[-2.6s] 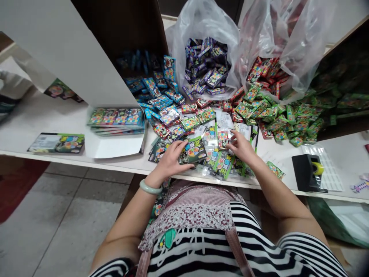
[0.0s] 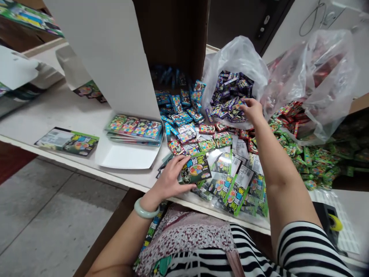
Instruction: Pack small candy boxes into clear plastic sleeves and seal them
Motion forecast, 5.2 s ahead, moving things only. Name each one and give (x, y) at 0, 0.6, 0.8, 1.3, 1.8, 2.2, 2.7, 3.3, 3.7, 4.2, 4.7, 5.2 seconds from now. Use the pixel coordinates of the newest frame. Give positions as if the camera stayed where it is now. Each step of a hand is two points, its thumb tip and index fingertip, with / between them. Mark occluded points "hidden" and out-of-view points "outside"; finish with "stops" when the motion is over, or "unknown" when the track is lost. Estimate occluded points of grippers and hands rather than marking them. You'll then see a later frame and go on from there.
printed plastic sleeve: (194, 169) (207, 177) (209, 182) (215, 180) (212, 181) (187, 178) (176, 171) (201, 178) (210, 181) (217, 187) (217, 181) (230, 212)
purple candy box: (242, 105) (232, 182) (233, 182) (233, 177) hidden hidden hidden hidden hidden hidden hidden hidden
blue candy box: hidden hidden hidden hidden hidden hidden (200, 119) (240, 173) (239, 173) (241, 191) (230, 178) (230, 188)
left hand: (194, 185)/(191, 156) (206, 194)/(205, 164) (206, 200)/(208, 169) (213, 198)/(214, 168) (209, 198)/(209, 168) (189, 200)/(181, 165) (180, 189)/(170, 158) (200, 195)/(198, 166) (207, 200)/(209, 169) (212, 204)/(219, 174) (214, 197)/(212, 169) (226, 202)/(221, 186)
right hand: (239, 106)/(240, 102) (231, 175)/(229, 170) (230, 172)/(230, 169) (229, 166)/(228, 163) (227, 182)/(223, 180) (199, 128)/(198, 125) (204, 124)/(205, 125) (239, 178)/(238, 174) (240, 185)/(237, 166) (243, 202)/(232, 184) (230, 200)/(231, 178) (237, 197)/(232, 188)

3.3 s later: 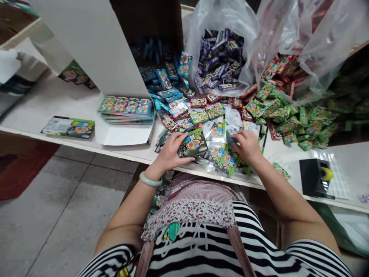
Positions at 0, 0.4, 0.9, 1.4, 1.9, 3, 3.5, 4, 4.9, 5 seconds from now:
printed plastic sleeve: (192, 144) (201, 146) (208, 150) (206, 143) (220, 168) (218, 177) (217, 173) (216, 177) (179, 168) (189, 165)
blue candy box: (231, 138) (231, 140) (230, 151) (218, 139) (219, 148) (219, 160) (222, 156) (220, 161) (181, 155) (204, 155)
left hand: (193, 159)/(188, 133) (200, 162)/(199, 135) (205, 166)/(208, 138) (206, 159)/(200, 133) (216, 161)/(211, 148) (215, 175)/(217, 161) (212, 171)/(212, 156) (210, 176)/(212, 157) (143, 164)/(137, 150) (147, 164)/(141, 151)
right hand: (231, 143)/(230, 140) (233, 150)/(229, 133) (233, 160)/(221, 145) (218, 157)/(219, 140) (225, 154)/(221, 147) (223, 166)/(220, 163) (228, 166)/(236, 155) (224, 166)/(220, 158) (192, 170)/(184, 165) (195, 170)/(187, 165)

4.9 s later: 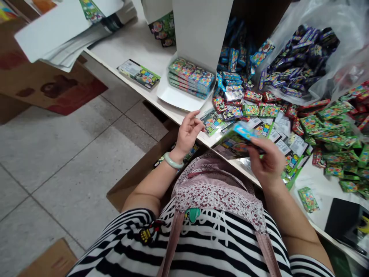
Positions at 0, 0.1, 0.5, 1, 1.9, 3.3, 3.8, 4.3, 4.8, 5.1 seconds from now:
printed plastic sleeve: (235, 143) (247, 144) (236, 149) (244, 141) (251, 164) (249, 164) stops
blue candy box: (245, 132) (272, 140) (242, 133) (254, 129) (262, 147) (259, 152) (254, 151) (254, 154) (254, 152) (258, 150)
left hand: (202, 125)/(201, 112) (206, 127)/(205, 113) (232, 147)/(232, 129) (232, 142)/(231, 122) (253, 145)/(249, 143) (257, 151)/(249, 151) (254, 152)/(245, 150) (252, 155)/(246, 151) (252, 153)/(247, 149) (253, 152)/(253, 152)
right hand: (248, 151)/(243, 142) (251, 152)/(246, 143) (246, 149)/(244, 141) (252, 147)/(255, 138) (271, 155)/(273, 151) (265, 156)/(263, 158) (259, 154)/(261, 159) (257, 154)/(260, 159) (260, 156)/(261, 159) (262, 153)/(262, 157)

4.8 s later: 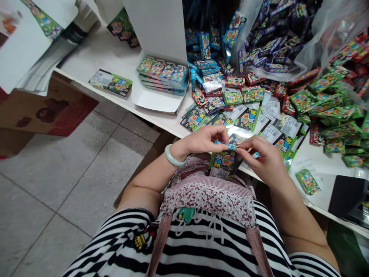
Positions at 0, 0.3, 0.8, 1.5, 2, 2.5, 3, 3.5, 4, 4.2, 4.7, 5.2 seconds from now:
printed plastic sleeve: (224, 162) (226, 161) (227, 161) (229, 158) (229, 159) (228, 158) (228, 156) (230, 156) (242, 158) (233, 158) (229, 157) (170, 49)
blue candy box: (231, 146) (235, 144) (236, 143) (236, 142) (238, 143) (237, 140) (238, 137) (240, 137) (256, 140) (242, 138) hidden hidden
left hand: (228, 148)/(223, 145) (229, 147)/(229, 147) (231, 150)/(230, 148) (227, 139)/(227, 136) (231, 138)/(227, 139) (226, 146)/(228, 138) (226, 137)/(230, 133) (230, 136)/(231, 132) (244, 143)/(240, 140) (239, 139)/(236, 139) (238, 144)/(234, 136) (157, 68)/(157, 51)
right hand: (237, 149)/(238, 152) (240, 145)/(241, 149) (240, 143)/(242, 148) (243, 150)/(245, 150) (244, 151)/(246, 151) (245, 149)/(244, 146) (305, 158)/(301, 152) (321, 179)/(320, 180) (273, 148)/(273, 150) (245, 137)/(246, 139) (238, 137)/(240, 134) (254, 129)/(251, 131)

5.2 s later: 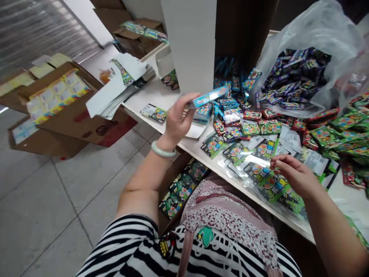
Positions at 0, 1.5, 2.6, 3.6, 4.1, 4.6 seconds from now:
printed plastic sleeve: (205, 99) (191, 102) stops
printed plastic sleeve: hidden (270, 157) (274, 167) (270, 169) (262, 177) (259, 189)
left hand: (195, 111)/(197, 101) (262, 181)/(270, 181) (266, 159)/(273, 149) (262, 173)/(263, 165) (264, 163)/(262, 144) (261, 165)/(258, 163)
right hand: (273, 161)/(271, 162) (279, 138)/(285, 137) (287, 160)/(273, 159) (284, 170)/(284, 175) (268, 194)/(269, 180) (281, 176)/(281, 175)

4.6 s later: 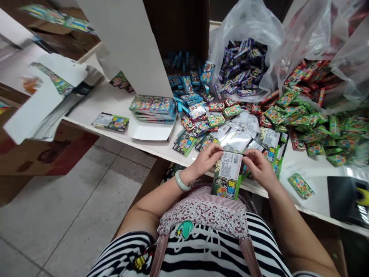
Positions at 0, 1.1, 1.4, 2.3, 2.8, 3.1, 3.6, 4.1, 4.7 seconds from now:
printed plastic sleeve: (227, 175) (229, 178) (235, 177) (239, 177) (230, 177) (231, 177) (223, 160) (226, 150) (231, 160)
green candy box: hidden hidden hidden hidden hidden hidden (318, 149) (296, 149) (268, 155)
left hand: (224, 153)/(223, 152) (227, 159)/(225, 158) (229, 156)/(230, 155) (237, 156)/(237, 156) (235, 156)/(233, 156) (237, 159)/(233, 152) (216, 136)/(212, 133) (213, 140)/(207, 132) (222, 169)/(231, 146)
right hand: (242, 159)/(243, 157) (239, 161)/(239, 163) (252, 162)/(249, 156) (294, 165)/(294, 168) (234, 153)/(240, 157) (232, 155)/(235, 154) (313, 145)/(323, 142) (304, 156)/(302, 152) (270, 145)/(265, 141)

